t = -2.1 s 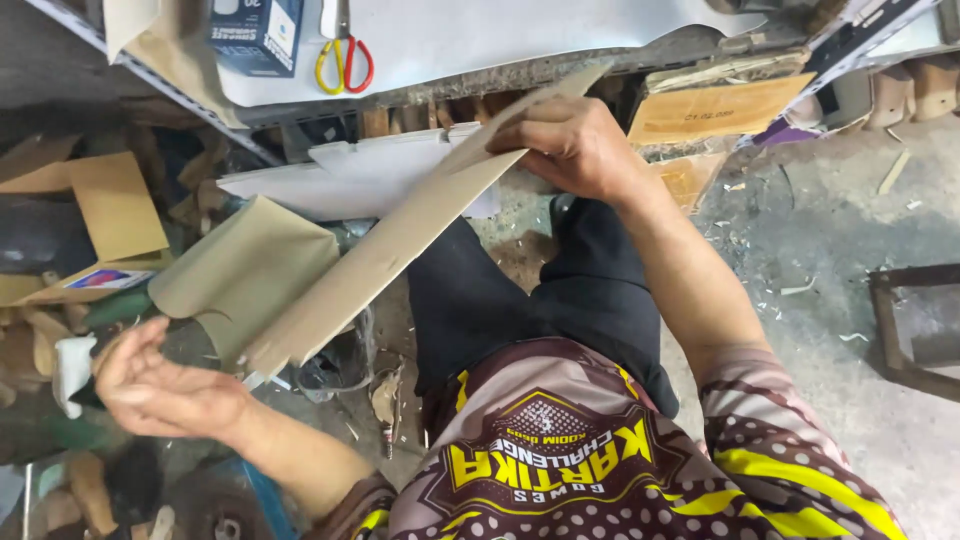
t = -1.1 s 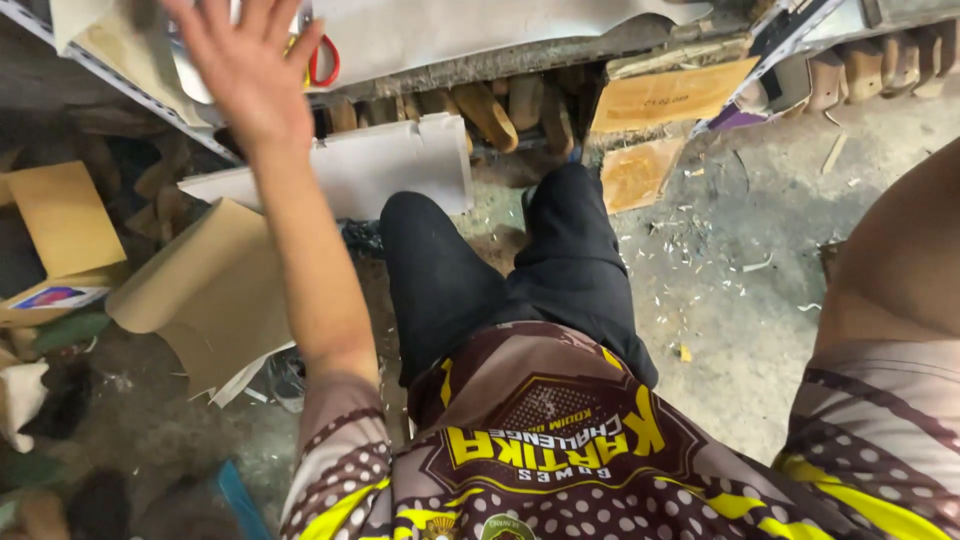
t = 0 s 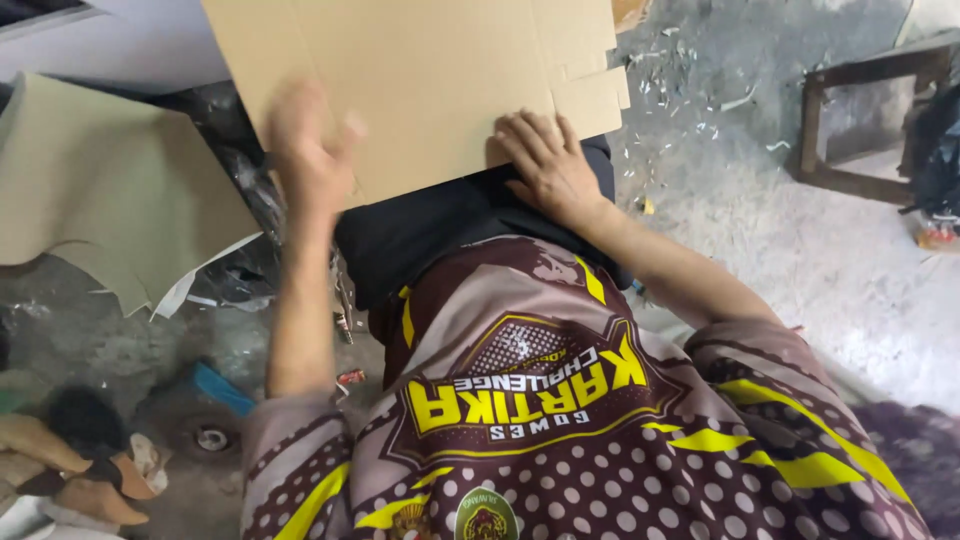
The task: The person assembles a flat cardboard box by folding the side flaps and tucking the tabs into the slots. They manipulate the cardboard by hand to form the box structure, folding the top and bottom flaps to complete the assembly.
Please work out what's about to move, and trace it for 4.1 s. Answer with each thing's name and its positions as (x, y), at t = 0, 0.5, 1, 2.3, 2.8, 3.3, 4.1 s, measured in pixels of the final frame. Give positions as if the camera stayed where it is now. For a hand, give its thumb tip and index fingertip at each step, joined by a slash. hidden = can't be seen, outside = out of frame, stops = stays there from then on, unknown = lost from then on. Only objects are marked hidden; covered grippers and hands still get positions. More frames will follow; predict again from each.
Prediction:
brown and white flat cardboard box blank: (413, 60) (417, 72) (422, 66) (415, 60) (406, 69) (406, 69) (400, 75)
left hand: (352, 120)/(312, 87) (437, 182)/(445, 132) (460, 180)/(452, 135) (554, 122)/(551, 123) (218, 193)/(213, 188) (227, 230)/(294, 200) (291, 188)/(310, 195)
right hand: (512, 187)/(498, 133) (617, 106)/(615, 101) (579, 113)/(580, 123) (577, 124)/(576, 132) (624, 109)/(632, 101) (438, 124)/(418, 110) (359, 208)/(331, 184)

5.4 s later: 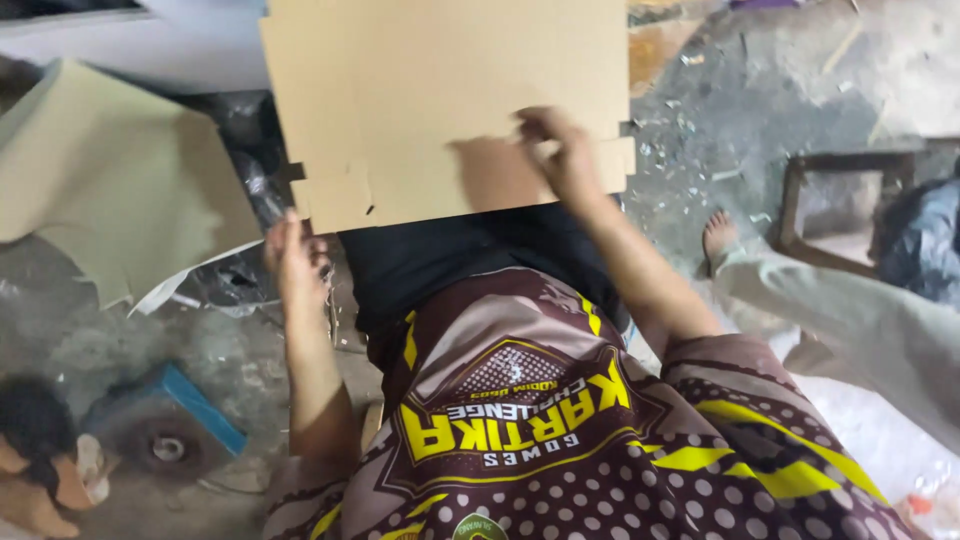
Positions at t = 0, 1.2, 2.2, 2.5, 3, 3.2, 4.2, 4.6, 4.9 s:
brown and white flat cardboard box blank: (447, 75) (468, 90) (464, 72) (466, 67) (465, 69) (475, 64) (476, 85) (486, 100) (472, 91)
left hand: (292, 211)/(293, 220) (453, 251)/(458, 203) (451, 139)/(418, 61) (450, 142)/(430, 88) (430, 182)/(432, 136) (439, 182)/(433, 136) (800, 348)/(801, 311) (690, 246)/(675, 235) (575, 214)/(579, 180)
right hand: (523, 142)/(516, 110) (548, 243)/(523, 192) (481, 188)/(460, 156) (475, 179)/(456, 149) (494, 182)/(474, 157) (546, 177)/(532, 152) (624, 179)/(633, 158) (676, 206)/(681, 184) (628, 219)/(631, 195)

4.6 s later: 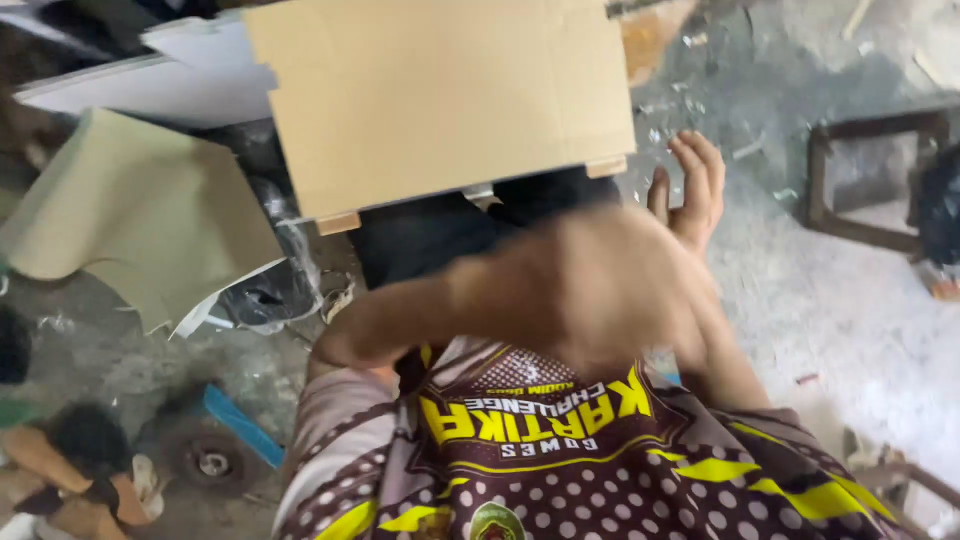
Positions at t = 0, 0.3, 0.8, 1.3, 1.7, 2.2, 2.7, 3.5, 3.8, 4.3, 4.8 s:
brown and white flat cardboard box blank: (447, 83) (447, 83) (453, 80) (456, 78) (452, 74) (447, 78) (447, 80) (448, 57) (443, 64) stops
left hand: (669, 208)/(651, 199) (566, 196)/(566, 161) (564, 158)/(549, 174) (568, 163)/(558, 183) (573, 171)/(566, 162) (575, 168)/(558, 167) (568, 171)/(557, 166) (573, 165)/(563, 170) (564, 183)/(557, 156) (466, 198)/(460, 192) (469, 199)/(464, 191)
right hand: (667, 177)/(668, 153) (622, 197)/(624, 172) (587, 192)/(604, 155) (577, 182)/(587, 146) (572, 175)/(574, 149) (569, 172)/(568, 164) (585, 171)/(588, 157) (571, 173)/(568, 160) (575, 172)/(569, 155) (543, 114)/(546, 62) (628, 169)/(633, 169)

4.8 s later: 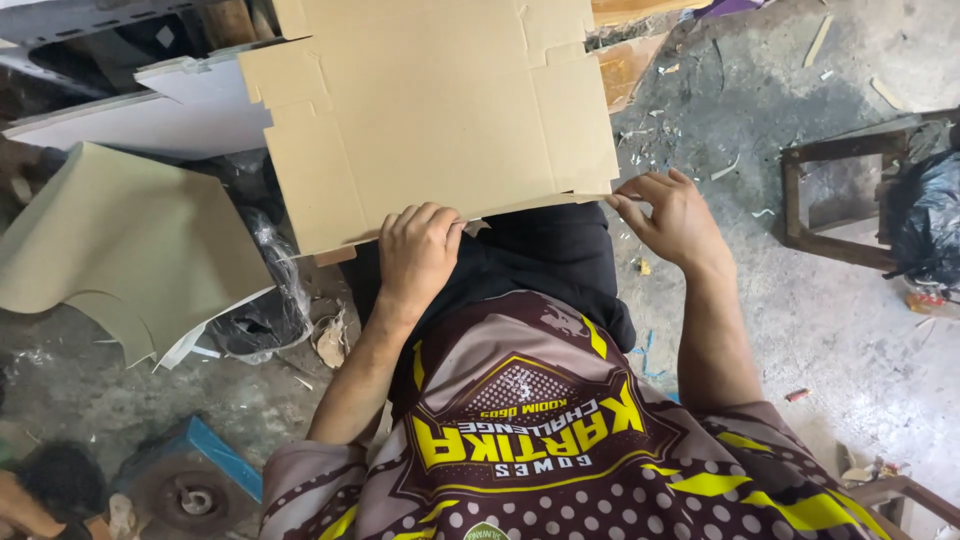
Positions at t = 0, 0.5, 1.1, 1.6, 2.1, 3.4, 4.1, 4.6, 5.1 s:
brown and white flat cardboard box blank: (432, 98) (418, 131) (423, 136) (423, 137) (423, 135) (429, 112) (433, 90) (440, 85) (432, 78)
left hand: (461, 227)/(456, 220) (392, 269)/(392, 262) (362, 275)/(346, 247) (366, 264)/(349, 233) (392, 239)/(368, 222) (399, 258)/(370, 221) (337, 263)/(275, 230) (412, 203)/(383, 166) (509, 60)/(505, 37)
right hand: (613, 198)/(618, 197) (472, 226)/(459, 187) (388, 246)/(381, 240) (396, 238)/(387, 237) (390, 244)/(388, 240) (394, 259)/(382, 210) (513, 269)/(511, 247) (540, 156)/(531, 145) outside

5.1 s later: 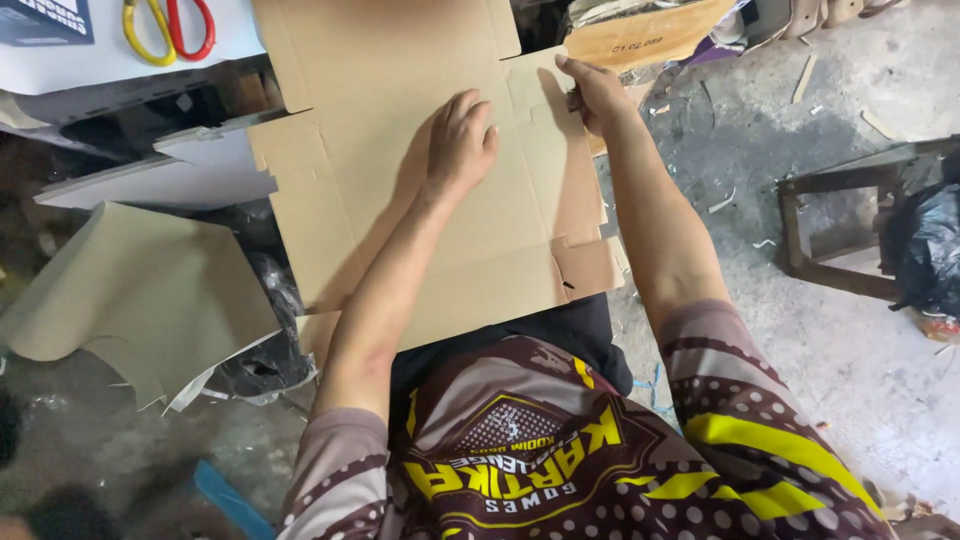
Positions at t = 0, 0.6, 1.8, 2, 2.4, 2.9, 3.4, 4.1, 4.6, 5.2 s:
brown and white flat cardboard box blank: (420, 150) (415, 137) (420, 141) (424, 147) (425, 151) (422, 147) (423, 141) (410, 144) (401, 141) (410, 134)
left hand: (492, 130)/(488, 110) (497, 90)/(495, 62) (494, 65)/(497, 66) (418, 61)/(420, 54) (181, 198)/(177, 197) (234, 130)/(256, 128) (249, 124)/(267, 117) (236, 113)/(262, 108) (192, 127)/(222, 128) (270, 110)/(239, 92)
right hand: (557, 58)/(560, 73) (555, 58)/(539, 63) (561, 79)/(552, 79) (553, 74)/(559, 83) (589, 59)/(586, 43) (341, 133)/(324, 123) (320, 122)/(300, 120) (302, 111)/(305, 118) (513, 77)/(494, 60) (541, 48)/(544, 21)

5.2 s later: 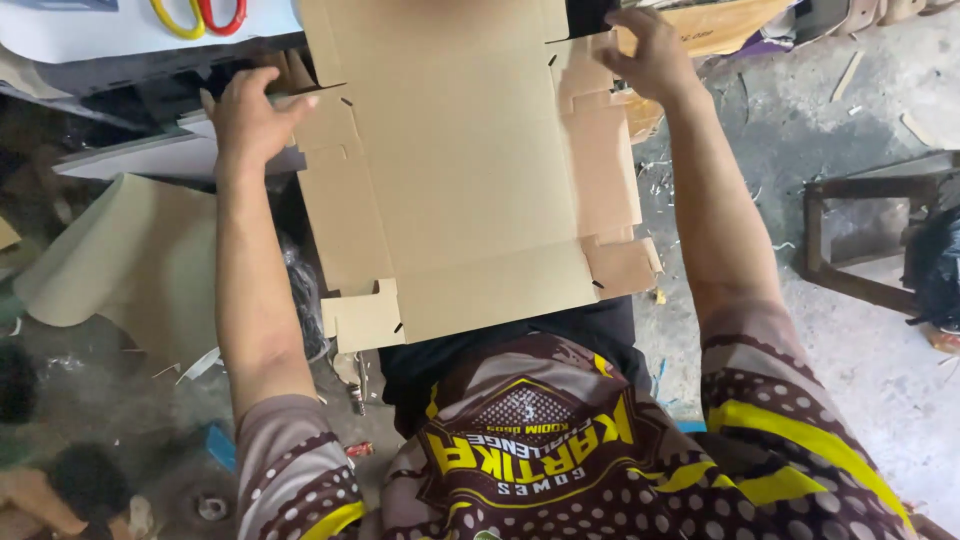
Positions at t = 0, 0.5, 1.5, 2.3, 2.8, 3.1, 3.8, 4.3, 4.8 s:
brown and white flat cardboard box blank: (458, 135) (461, 133) (483, 196) (488, 242) (487, 261) (484, 274) (481, 264) (485, 264) (489, 255)
left hand: (311, 102)/(277, 79) (350, 106)/(333, 94) (352, 149)/(310, 140) (338, 219)/(349, 204) (422, 262)/(378, 207) (422, 267)/(414, 225) (442, 252)/(428, 209) (421, 263)/(412, 221) (356, 292)/(388, 251)
right hand: (605, 50)/(611, 20) (556, 39)/(572, 36) (609, 135)/(612, 104) (603, 171)/(570, 152) (595, 204)/(569, 178) (456, 245)/(457, 190) (528, 215)/(547, 165) (559, 234)/(555, 192) (610, 256)/(581, 222)

